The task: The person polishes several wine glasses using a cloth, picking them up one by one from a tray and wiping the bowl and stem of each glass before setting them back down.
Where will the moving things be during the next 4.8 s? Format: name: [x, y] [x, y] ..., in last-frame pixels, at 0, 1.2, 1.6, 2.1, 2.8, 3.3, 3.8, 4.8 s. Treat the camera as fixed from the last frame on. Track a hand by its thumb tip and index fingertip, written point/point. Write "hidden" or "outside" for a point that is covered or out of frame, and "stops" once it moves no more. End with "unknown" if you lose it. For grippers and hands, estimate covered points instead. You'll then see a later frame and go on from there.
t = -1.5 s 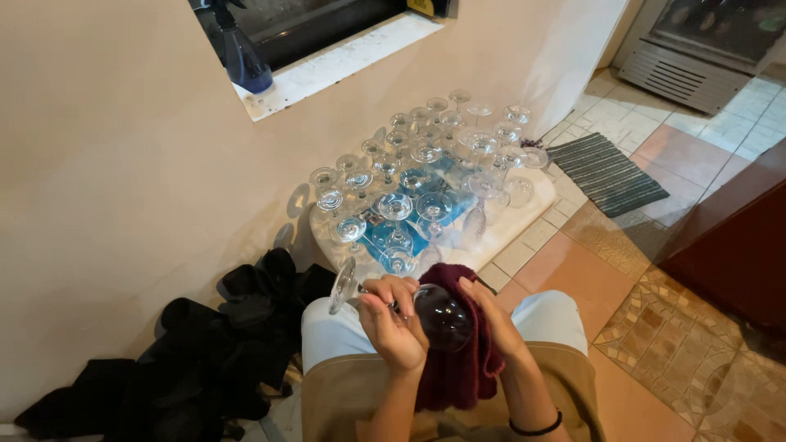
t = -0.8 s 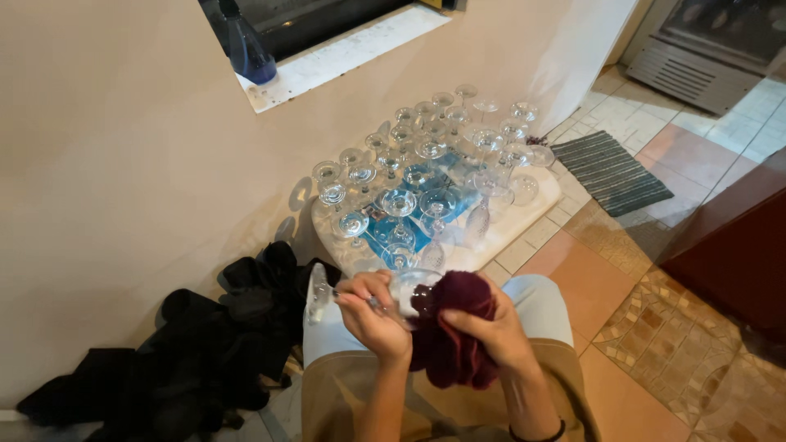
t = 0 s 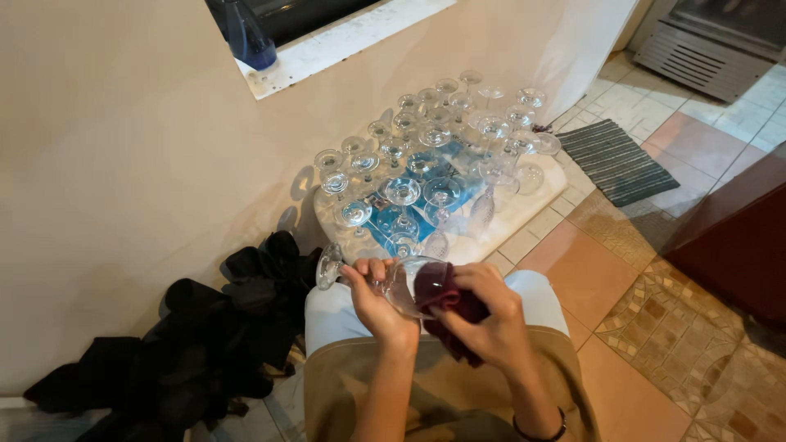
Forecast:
clear stemmed wine glass: [391, 281] [401, 294] [407, 296] [419, 270] [416, 291] [395, 277] [409, 272] [426, 286]
maroon polishing cloth: [452, 309] [441, 335] [463, 351] [457, 305] [475, 362] [551, 335] [450, 306] [519, 284]
left hand: [341, 270]/[365, 276] [352, 271]/[384, 278] [357, 275]/[388, 291] [410, 259]/[422, 257] [424, 288]/[424, 283] [402, 272]/[401, 266] [403, 258]/[417, 271] [436, 277]/[444, 276]
right hand: [441, 308]/[448, 284] [425, 370]/[414, 288] [446, 340]/[437, 323] [450, 314]/[435, 296] [478, 346]/[453, 327] [565, 312]/[555, 297] [448, 294]/[439, 278] [507, 269]/[514, 249]

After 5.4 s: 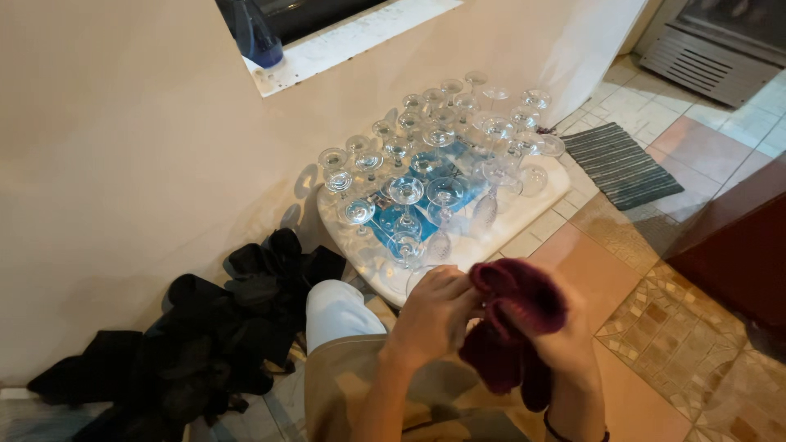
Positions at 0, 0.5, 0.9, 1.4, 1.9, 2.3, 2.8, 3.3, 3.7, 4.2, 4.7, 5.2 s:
clear stemmed wine glass: [452, 292] [466, 309] [445, 306] [466, 332] [463, 334] [443, 297] [422, 304] [430, 306] [427, 286] [424, 310] [430, 286] [417, 307]
maroon polishing cloth: [513, 325] [516, 316] [564, 300] [505, 287] [511, 276] [500, 304] [473, 318] [484, 319] [484, 317] [485, 323] [498, 303] [457, 349]
left hand: [478, 304]/[490, 299] [456, 319]/[468, 298] [453, 305]/[467, 275] [471, 291]/[471, 297] [465, 307]/[484, 336] [435, 274]/[449, 258] [385, 281]/[400, 255] [398, 269]/[416, 284] [401, 249]/[411, 264] [373, 277]/[399, 279] [393, 253]/[419, 264] [356, 273]/[376, 309]
right hand: [503, 305]/[511, 266] [514, 280]/[518, 255] [579, 271]/[592, 247] [490, 295]/[501, 260] [508, 277]/[514, 247] [485, 335]/[471, 303] [455, 328]/[445, 292] [464, 336]/[460, 288] [469, 359]/[468, 289] [493, 318]/[489, 295] [475, 304]/[476, 282] [441, 311]/[437, 295]

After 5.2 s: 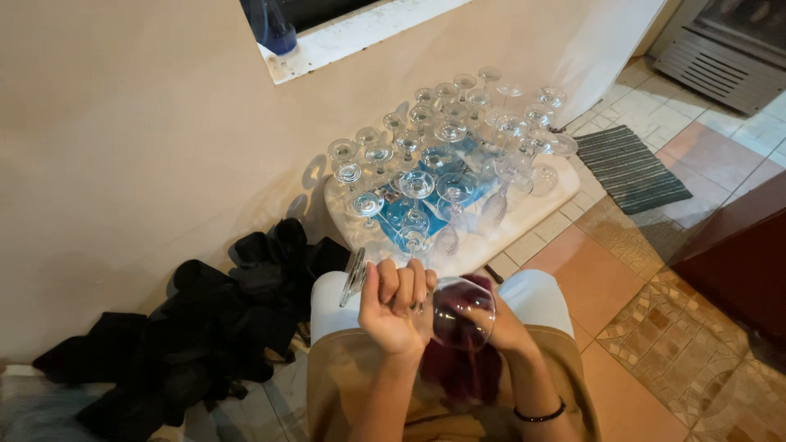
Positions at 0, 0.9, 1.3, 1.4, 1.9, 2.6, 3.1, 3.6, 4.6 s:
clear stemmed wine glass: [427, 301] [418, 279] [429, 292] [431, 297] [433, 289] [421, 296] [412, 293] [443, 263] [443, 268]
maroon polishing cloth: [464, 344] [494, 300] [482, 307] [481, 318] [485, 298] [465, 350] [497, 329] [487, 321] [490, 294]
left hand: [367, 264]/[386, 301] [372, 244]/[388, 249] [374, 249]/[396, 273] [374, 253]/[398, 286] [412, 246]/[423, 247] [367, 273]/[398, 273] [362, 275]/[386, 267] [448, 263]/[458, 237] [461, 269]/[460, 231]
right hand: [449, 306]/[445, 290] [477, 301]/[484, 253] [465, 289]/[470, 274] [464, 292]/[462, 281] [475, 291]/[480, 274] [436, 295]/[437, 290] [502, 305]/[501, 299] [486, 304]/[485, 283] [495, 269]/[495, 259]

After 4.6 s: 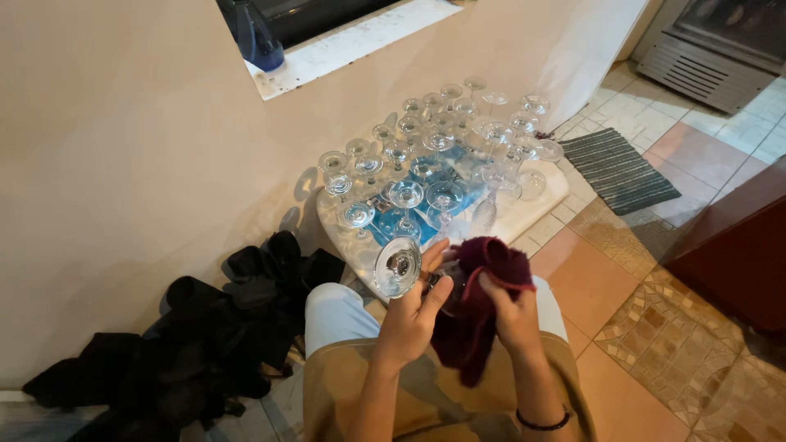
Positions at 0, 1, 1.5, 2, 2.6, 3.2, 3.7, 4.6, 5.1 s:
clear stemmed wine glass: [430, 279] [431, 272] [394, 281] [400, 287] [426, 269] [430, 272] [429, 280] [414, 261] [444, 287]
maroon polishing cloth: [479, 302] [481, 295] [479, 312] [436, 332] [458, 308] [464, 302] [468, 311] [491, 296] [475, 321]
left hand: [446, 279]/[446, 241] [434, 269]/[440, 247] [359, 267]/[382, 268] [382, 273]/[405, 281] [429, 267]/[433, 254] [438, 272]/[443, 246] [451, 291]/[451, 254] [417, 260]/[412, 243] [444, 277]/[451, 265]
right hand: [483, 277]/[483, 267] [478, 291]/[487, 269] [462, 320]/[467, 270] [434, 327]/[447, 330] [450, 308]/[440, 273] [459, 303]/[448, 301] [479, 264]/[466, 263] [483, 270]/[492, 243] [465, 280]/[467, 269]

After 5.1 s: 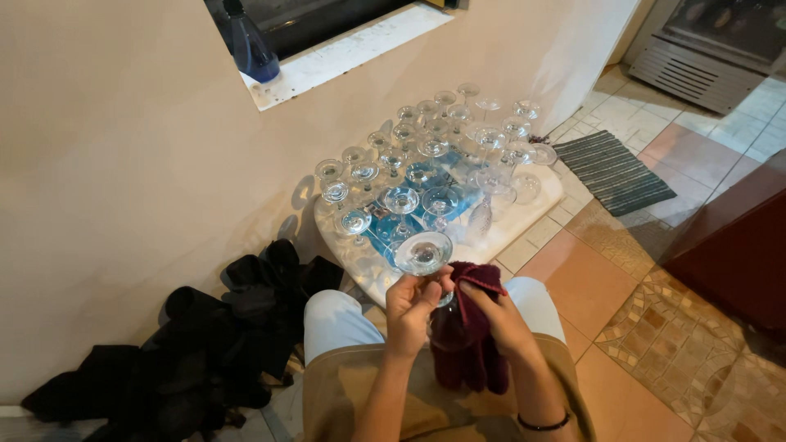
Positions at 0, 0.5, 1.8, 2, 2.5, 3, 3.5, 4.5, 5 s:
clear stemmed wine glass: [440, 292] [428, 297] [441, 301] [432, 296] [417, 285] [402, 291] [428, 289] [427, 284] [423, 283]
maroon polishing cloth: [472, 325] [463, 346] [509, 306] [509, 305] [444, 307] [475, 330] [466, 306] stops
left hand: [440, 282]/[446, 270] [416, 277]/[429, 264] [455, 298]/[451, 295] [441, 279]/[431, 283] [426, 269]/[420, 266] [390, 269]/[399, 265] [418, 271]/[434, 268] [414, 258]/[421, 271] [404, 260]/[423, 268]
right hand: [461, 284]/[463, 273] [459, 306]/[450, 294] [500, 277]/[511, 251] [509, 275]/[515, 258] [434, 299]/[437, 282] [455, 316]/[446, 297] [466, 311]/[453, 289] [469, 285]/[481, 271] [458, 279]/[464, 279]

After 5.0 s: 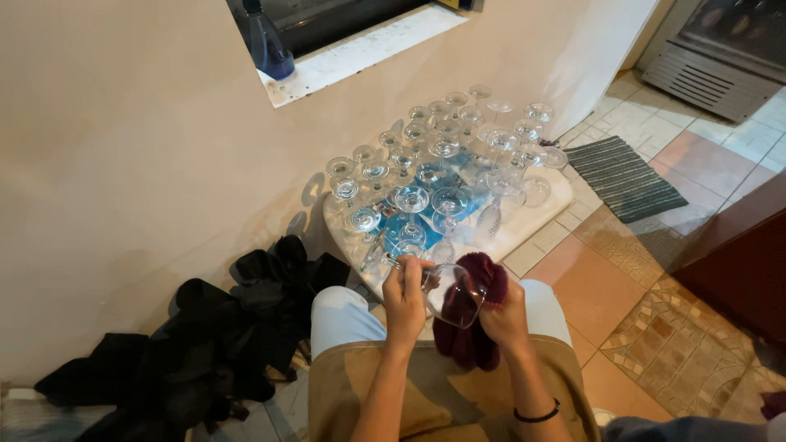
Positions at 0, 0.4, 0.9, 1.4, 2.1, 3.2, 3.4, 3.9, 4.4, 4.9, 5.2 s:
clear stemmed wine glass: [431, 281] [435, 282] [443, 282] [441, 281] [434, 282] [430, 274] [417, 267] [428, 278] [415, 274] [449, 286] [441, 291]
maroon polishing cloth: [473, 308] [487, 298] [487, 304] [482, 307] [481, 297] [467, 342] [488, 341] [469, 313] [488, 295] [493, 295] [508, 293]
left hand: [413, 258]/[432, 266] [452, 270]/[443, 290] [455, 279]/[453, 272] [452, 295]/[447, 273] [430, 260]/[442, 275] [420, 265]/[428, 260] [407, 265]/[414, 258] [424, 271]/[439, 270] [397, 259]/[408, 236] [448, 284]/[451, 248] [439, 289]/[451, 253]
right hand: [466, 279]/[471, 279] [478, 277]/[483, 278] [481, 281]/[492, 283] [475, 280]/[479, 277] [481, 277]/[484, 277] [459, 288]/[455, 286] [469, 300]/[469, 289] [457, 304]/[464, 283] [493, 269]/[520, 253] [473, 275]/[526, 242] [497, 263]/[520, 245]

